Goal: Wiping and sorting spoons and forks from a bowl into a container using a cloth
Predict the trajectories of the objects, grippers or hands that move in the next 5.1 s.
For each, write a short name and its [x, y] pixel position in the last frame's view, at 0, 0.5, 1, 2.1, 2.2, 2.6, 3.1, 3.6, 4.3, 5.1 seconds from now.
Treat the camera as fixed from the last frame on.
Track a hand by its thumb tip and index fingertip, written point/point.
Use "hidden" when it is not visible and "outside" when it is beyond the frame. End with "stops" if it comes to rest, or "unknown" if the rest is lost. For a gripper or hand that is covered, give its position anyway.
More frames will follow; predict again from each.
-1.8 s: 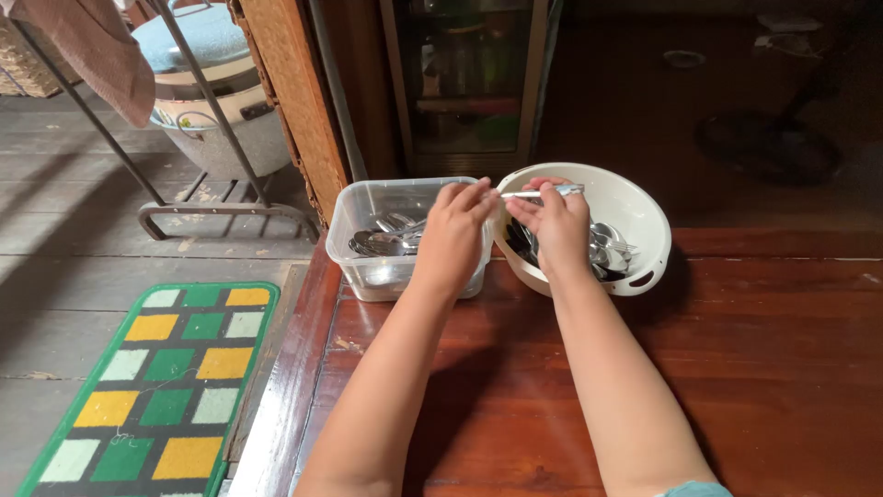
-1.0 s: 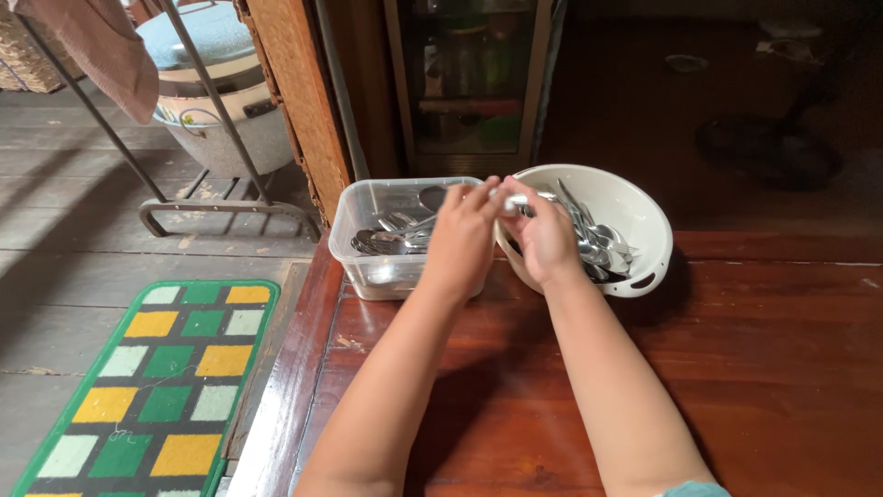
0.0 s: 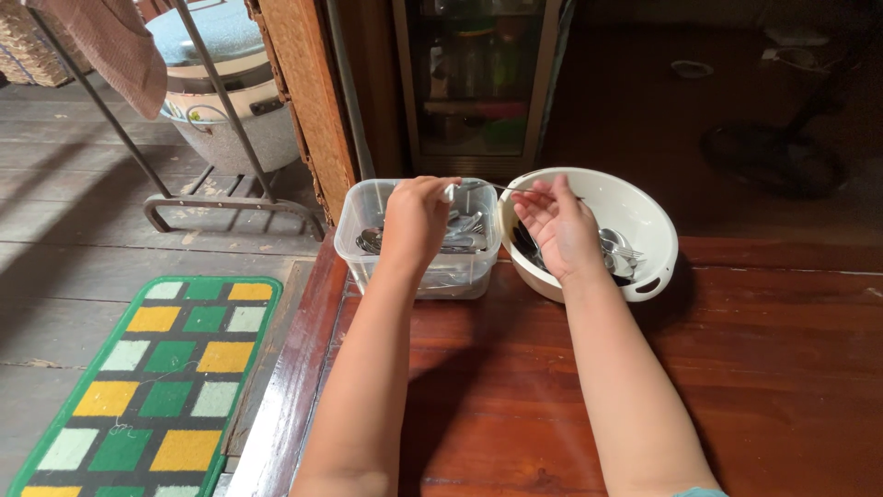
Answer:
metal spoon: [510, 189] [506, 198] [507, 199] [495, 209] [496, 207] [500, 199] [494, 202] [502, 208] [496, 201] [501, 198]
small white cloth: [450, 192] hidden hidden [489, 193] [513, 207] [492, 192] hidden hidden hidden hidden
left hand: [448, 197]/[460, 181] [469, 202]/[491, 182] [485, 206]/[496, 178] [477, 191]/[490, 172] [498, 204]/[517, 185] [483, 204]/[485, 182] [475, 203]/[480, 197] [494, 214]/[503, 204] [472, 200]/[482, 198] [486, 197]/[499, 190]
right hand: [563, 175]/[538, 182] [541, 190]/[523, 191] [539, 190]/[519, 189] [517, 187]/[499, 185] [520, 194]/[505, 196] [521, 205]/[513, 198] [529, 196]/[516, 194] [516, 205]/[497, 203] [526, 205]/[528, 207] [511, 200]/[516, 203]

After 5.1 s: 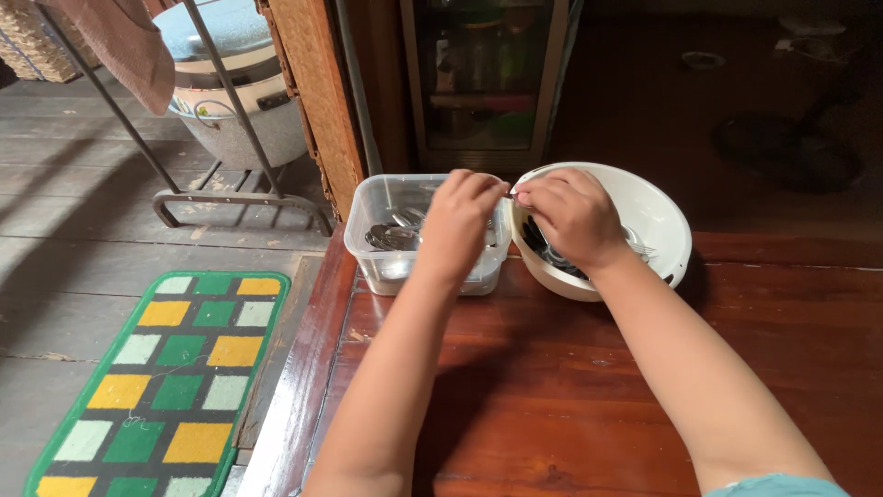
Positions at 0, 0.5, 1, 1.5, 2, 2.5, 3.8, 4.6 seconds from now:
metal spoon: [509, 195] [562, 194] hidden hidden hidden hidden hidden hidden
metal fork: hidden hidden hidden hidden hidden [476, 205] [546, 222] [525, 214]
left hand: [493, 193]/[507, 187] [404, 199]/[409, 193] [409, 213]/[409, 206] [441, 247]/[439, 243] [435, 237]/[436, 239] [461, 213]/[468, 212] [523, 237]/[544, 215] [459, 206]/[481, 185]
right hand: [519, 196]/[524, 200] [594, 210]/[599, 213] [577, 227]/[599, 243] [506, 229]/[505, 199] [508, 231]/[502, 200] [497, 224]/[482, 211] [558, 227]/[549, 223] [559, 226]/[540, 227]

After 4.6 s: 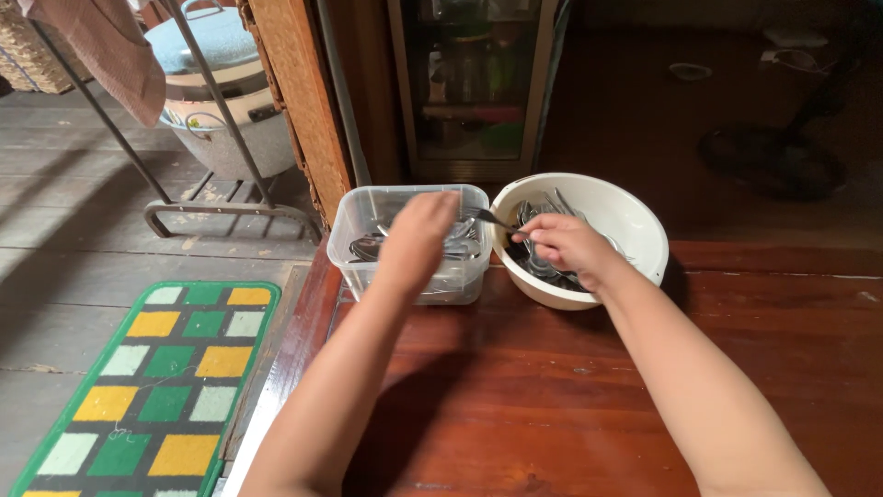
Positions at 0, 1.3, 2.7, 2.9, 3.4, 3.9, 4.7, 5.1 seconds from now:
metal fork: [499, 224] [479, 211] [499, 212] [504, 216] [493, 231] [520, 220] [550, 211] [597, 219]
left hand: [434, 216]/[456, 195] [470, 202]/[472, 213] [459, 219]/[466, 200] [488, 227]/[496, 209] [434, 226]/[449, 208] [504, 228]/[517, 212] [435, 228]/[447, 220] [397, 226]/[393, 214]
right hand: [534, 235]/[515, 236] [500, 228]/[501, 224] [561, 203]/[544, 199] [533, 212]/[516, 205] [531, 254]/[532, 221] [531, 216]/[530, 219] [590, 215]/[591, 217] [624, 246]/[625, 230]

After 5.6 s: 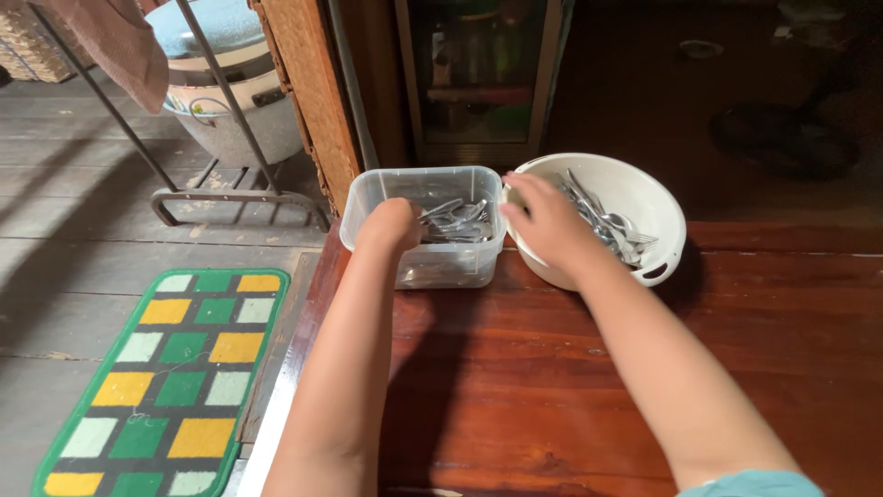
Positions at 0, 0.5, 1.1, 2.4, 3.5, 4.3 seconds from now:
left hand: [418, 232]/[412, 227] [413, 244]/[407, 233] [423, 210]/[418, 210] [469, 212]/[484, 207] [458, 211]/[467, 202] [474, 203]/[496, 182]
right hand: [507, 208]/[504, 185] [493, 232]/[489, 207] [493, 232]/[491, 206] [524, 209]/[524, 208] [537, 220]/[537, 190] [521, 217]/[511, 219]

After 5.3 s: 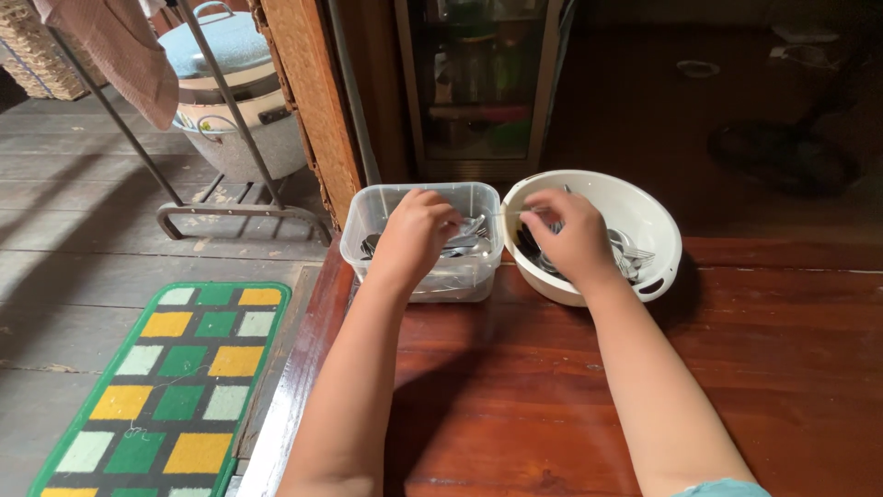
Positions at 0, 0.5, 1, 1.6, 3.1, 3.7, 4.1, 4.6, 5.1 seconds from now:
metal spoon: [506, 209] [506, 200] [501, 205] [488, 208] [494, 215] [489, 217] [486, 217] [500, 227] [501, 217]
small white cloth: hidden hidden [462, 194] [496, 193] [466, 216] [456, 215] [454, 214] stops
left hand: [459, 233]/[456, 229] [463, 210]/[474, 204] [466, 220]/[477, 200] [499, 233]/[513, 202] [451, 223]/[461, 211] [439, 221]/[443, 217] [457, 212]/[466, 211] [490, 232]/[495, 223] [434, 204]/[443, 201]
right hand: [525, 218]/[524, 203] [538, 192]/[533, 185] [545, 199]/[526, 195] [529, 201]/[516, 195] [511, 217]/[520, 210] [508, 221]/[517, 221] [516, 223]/[513, 214] [517, 238]/[505, 186] [537, 226]/[528, 194]

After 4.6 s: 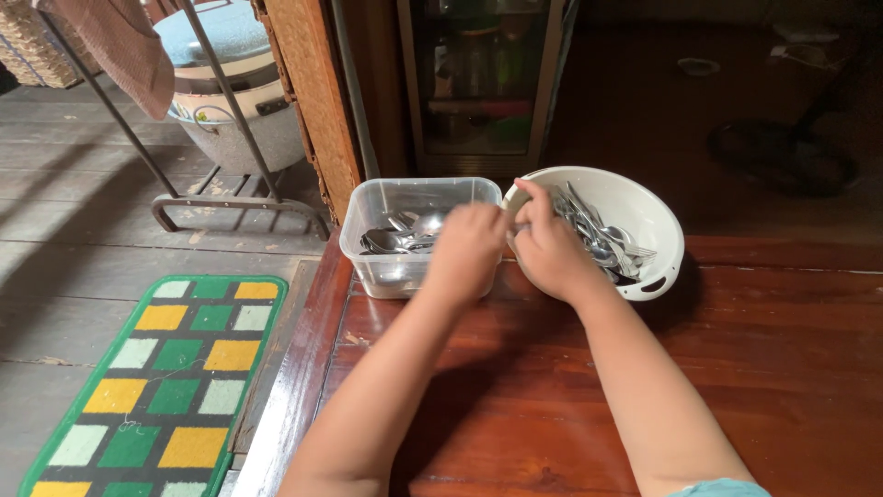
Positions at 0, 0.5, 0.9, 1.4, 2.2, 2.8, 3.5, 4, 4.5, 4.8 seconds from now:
metal spoon: [508, 225] [509, 215] [474, 204] [508, 209] [491, 215] [504, 218] [501, 208] [619, 217] hidden hidden
small white cloth: [459, 211] [456, 210] [460, 193] hidden hidden hidden [457, 200] [424, 195] hidden hidden
left hand: [498, 230]/[503, 221] [442, 201]/[451, 197] [471, 195]/[471, 200] [489, 210]/[494, 201] [485, 231]/[445, 214] [483, 225]/[492, 217] [439, 208]/[451, 207] [418, 211]/[419, 208] [412, 225]/[419, 218] [427, 238]/[424, 236]
right hand: [525, 236]/[514, 183] [545, 224]/[536, 192] [503, 235]/[490, 226] [534, 194]/[518, 189] [546, 203]/[534, 194] [519, 225]/[522, 220] [551, 223]/[555, 215] [633, 233]/[635, 223] [510, 218]/[511, 189] [481, 241]/[490, 200]

